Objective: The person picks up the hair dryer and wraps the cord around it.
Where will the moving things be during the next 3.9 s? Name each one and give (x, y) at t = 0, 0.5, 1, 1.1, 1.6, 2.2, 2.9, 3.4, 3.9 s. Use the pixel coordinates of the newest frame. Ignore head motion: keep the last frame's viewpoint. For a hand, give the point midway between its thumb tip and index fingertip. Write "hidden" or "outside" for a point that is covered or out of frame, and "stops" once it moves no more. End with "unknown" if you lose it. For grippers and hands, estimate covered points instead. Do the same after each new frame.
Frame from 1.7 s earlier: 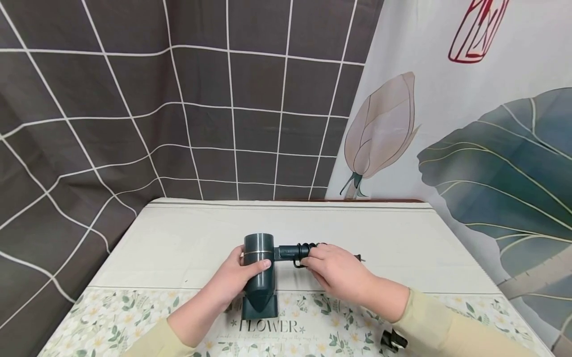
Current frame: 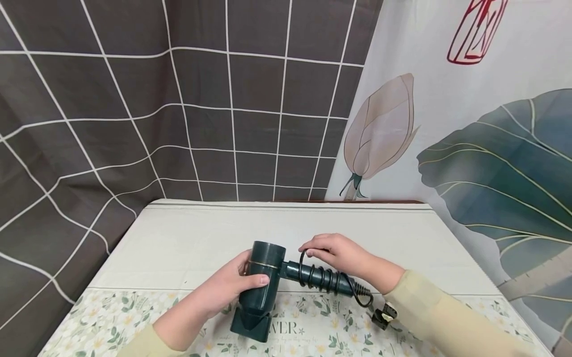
dark green hair dryer: (265, 280) (267, 274) (270, 269) (270, 268) (272, 259) (276, 256) (279, 255) (277, 253) hidden
black power cord with plug: (313, 275) (314, 263) (316, 253) (315, 250) (310, 241) (312, 245) (311, 245) (308, 244) hidden
left hand: (269, 263) (270, 257) (271, 254) (271, 252) (271, 245) (277, 245) stops

